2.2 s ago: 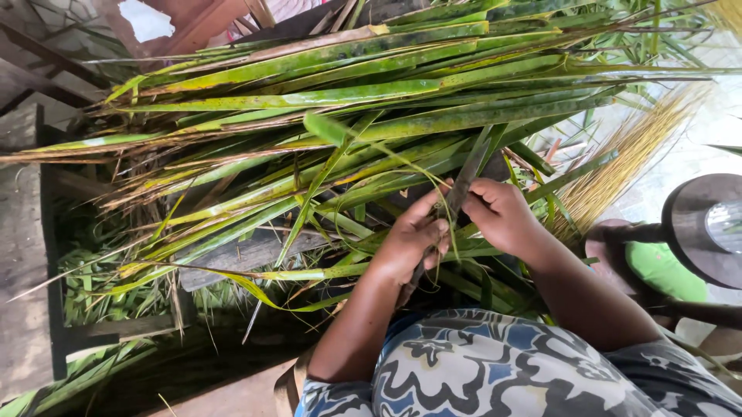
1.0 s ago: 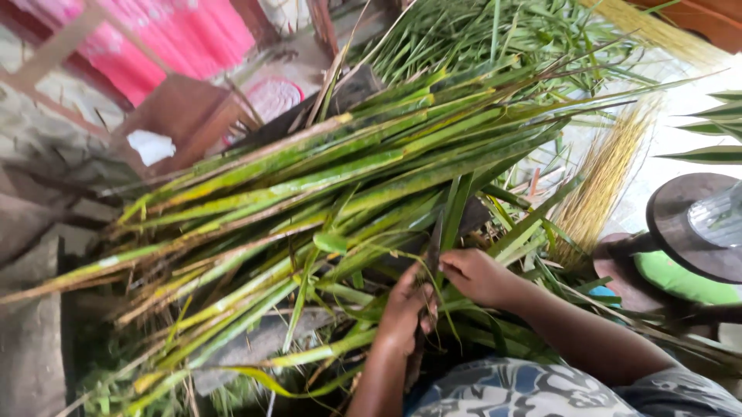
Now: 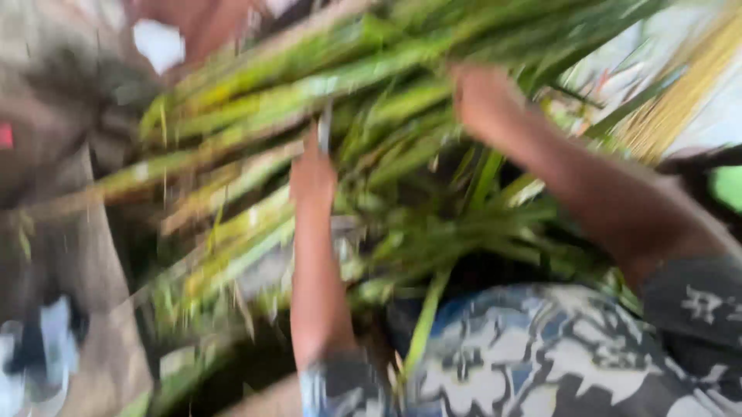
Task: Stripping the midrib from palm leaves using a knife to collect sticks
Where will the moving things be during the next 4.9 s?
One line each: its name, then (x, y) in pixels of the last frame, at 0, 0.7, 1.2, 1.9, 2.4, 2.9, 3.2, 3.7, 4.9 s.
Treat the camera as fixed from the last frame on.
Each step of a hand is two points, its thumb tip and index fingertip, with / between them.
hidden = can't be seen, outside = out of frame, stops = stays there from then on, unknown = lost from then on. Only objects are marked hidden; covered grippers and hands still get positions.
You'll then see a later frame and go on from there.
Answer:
knife: (323, 133) (442, 215) (469, 215) (446, 190) (427, 171) (504, 187) (471, 186) (427, 176) (444, 189)
thin palm leaf midrib: (460, 129) (448, 148) (434, 189) (445, 146) (496, 154) (437, 144) (402, 127) (425, 155) (436, 171)
left hand: (322, 163)/(313, 137) (438, 237)/(430, 200) (462, 235)/(462, 202) (394, 172)/(389, 148) (449, 192)/(445, 161) (494, 215)/(495, 178) (470, 200)/(468, 161) (427, 192)/(418, 157) (443, 206)/(433, 173)
right hand: (461, 100)/(453, 97) (498, 185)/(485, 178) (481, 208)/(485, 225) (539, 188)/(546, 202) (570, 213)/(569, 212) (536, 216)/(528, 218) (500, 185)/(491, 183) (520, 211)/(506, 214) (485, 195)/(471, 200)

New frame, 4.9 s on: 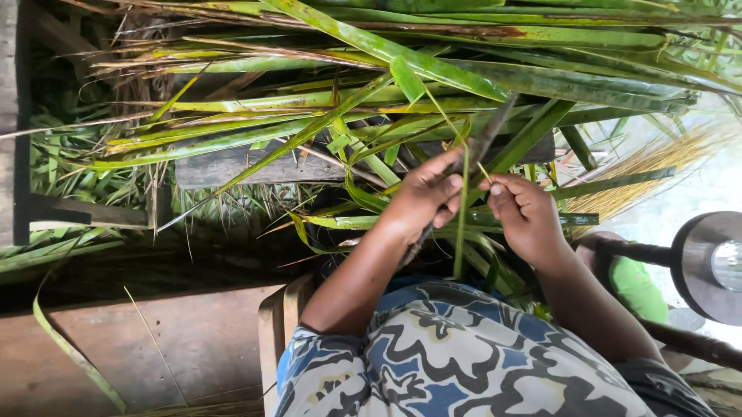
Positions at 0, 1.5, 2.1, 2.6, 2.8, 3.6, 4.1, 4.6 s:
knife: (466, 164) (438, 140) (459, 178) (420, 139) (374, 133) (435, 172) (364, 114) (358, 129)
thin palm leaf midrib: (466, 145) (465, 178) (476, 191) (464, 193) (467, 187) (459, 174) (483, 172) (470, 170)
left hand: (458, 179)/(461, 145) (427, 162)/(407, 118) (447, 194)/(449, 153) (417, 166)/(427, 149) (377, 148)/(379, 139) (430, 185)/(441, 158) (362, 154)/(358, 130) (355, 150)/(345, 115)
right hand: (498, 186)/(483, 186) (510, 228)/(502, 225) (501, 221)/(492, 225) (504, 233)/(501, 238) (506, 228)/(500, 233) (500, 217)/(490, 216) (517, 219)/(503, 222) (505, 214)/(492, 216)

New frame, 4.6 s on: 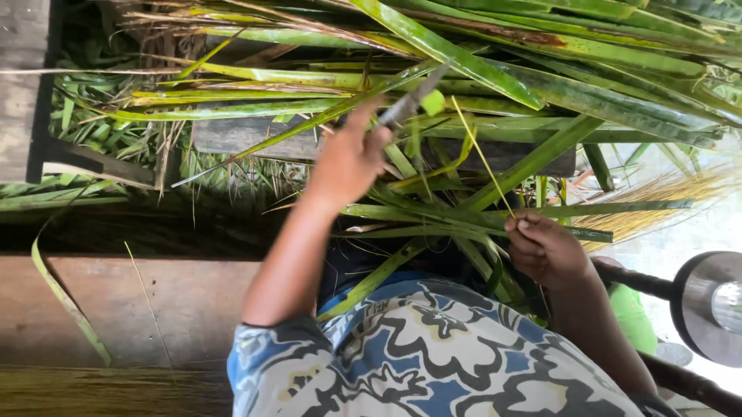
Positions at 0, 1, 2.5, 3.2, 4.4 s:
knife: (392, 118) (445, 164) (456, 150) (480, 196) (443, 149)
thin palm leaf midrib: (493, 176) (473, 183) (498, 71) (481, 100) (447, 125)
left hand: (385, 139)/(381, 102) (435, 175)/(449, 140) (472, 166)/(467, 166) (476, 199)/(486, 162) (439, 166)/(448, 125)
right hand: (521, 225)/(507, 225) (516, 232)/(502, 231) (543, 146)/(540, 149) (501, 192)/(490, 190) (585, 304)/(583, 293)

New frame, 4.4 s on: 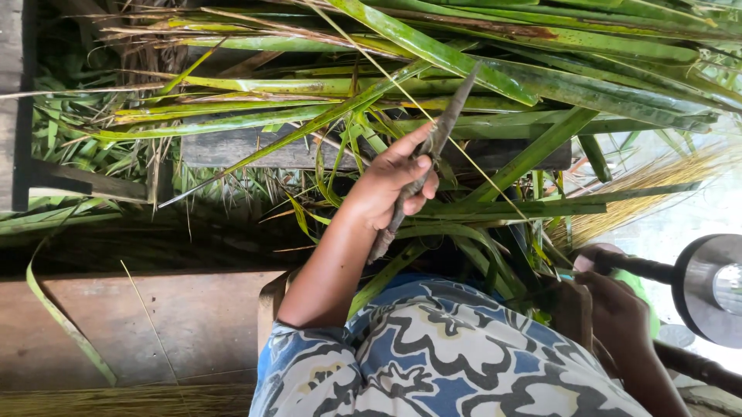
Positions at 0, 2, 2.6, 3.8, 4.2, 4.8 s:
knife: (430, 148) (260, 95) (340, 136) hidden (439, 178) (371, 214)
left hand: (427, 166)/(435, 123) (268, 115)/(257, 69) (334, 142)/(345, 112) unknown

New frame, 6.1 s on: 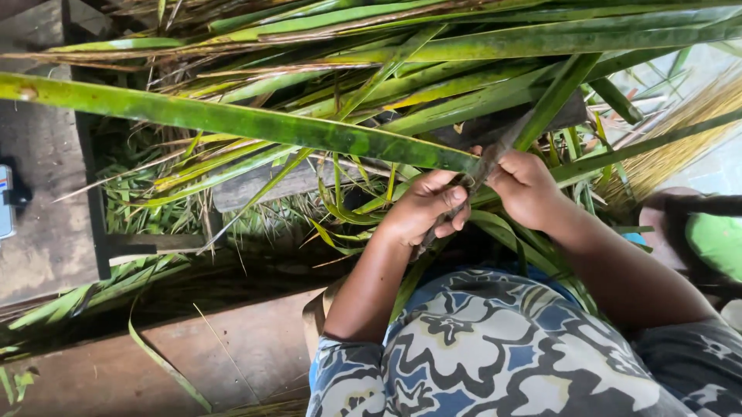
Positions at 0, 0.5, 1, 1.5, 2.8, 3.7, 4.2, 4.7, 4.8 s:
knife: (473, 180) (473, 202) (446, 156) (453, 167) (451, 156) (412, 148) (319, 149) (196, 158) (173, 165)
long green palm leaf: (255, 123) (308, 115) (391, 106) (363, 103) (378, 91) (356, 122) (402, 146) (422, 122) (423, 120)
left hand: (462, 192)/(475, 161) (451, 211)/(465, 185) (435, 178)/(441, 155) (451, 184)/(453, 156) (441, 173)/(436, 148) (405, 168)/(404, 147) (321, 156)/(310, 135) (203, 167)/(194, 138) (175, 176)/(170, 152)
right hand: (485, 166)/(485, 181) (483, 187)/(505, 212) (476, 191)/(489, 210) (474, 178)/(472, 163) (471, 176)/(466, 165) (498, 188)/(494, 179) (566, 182)/(563, 189) (669, 128)/(653, 127) (695, 117)/(679, 112)

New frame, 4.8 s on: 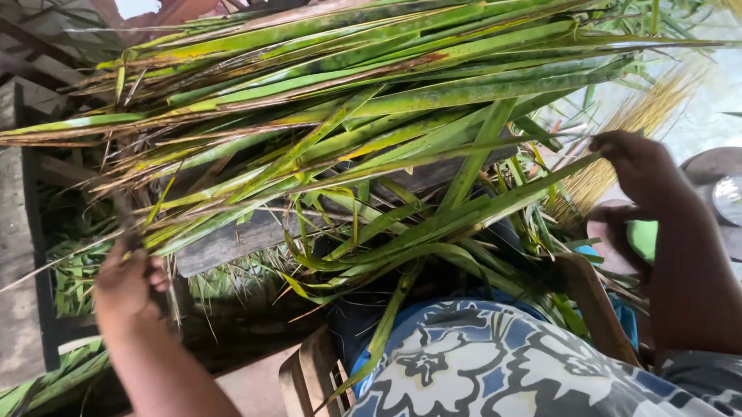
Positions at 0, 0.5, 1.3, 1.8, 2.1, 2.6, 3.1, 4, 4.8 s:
knife: (136, 243) (88, 265) (415, 194) (415, 197) (392, 193) (370, 198) (325, 204) (223, 255) (112, 294)
long green palm leaf: (383, 171) (449, 75) (339, 121) (334, 131) (329, 138) (341, 152) (356, 172) (378, 200) (410, 189)
left hand: (139, 254)/(132, 230) (123, 285)/(81, 254) (411, 211)/(403, 165) (410, 214)/(405, 175) (393, 205)/(384, 172) (369, 208)/(360, 176) (325, 212)/(313, 180) (220, 235)/(190, 202) (106, 289)/(61, 272)
right hand: (608, 149)/(594, 146) (528, 119)/(504, 119) (434, 174)/(428, 179) (426, 187)/(421, 196) (420, 193)/(412, 189) (452, 212)/(443, 204) (508, 216)/(500, 207) (566, 204)/(555, 202) (670, 137)/(665, 122)

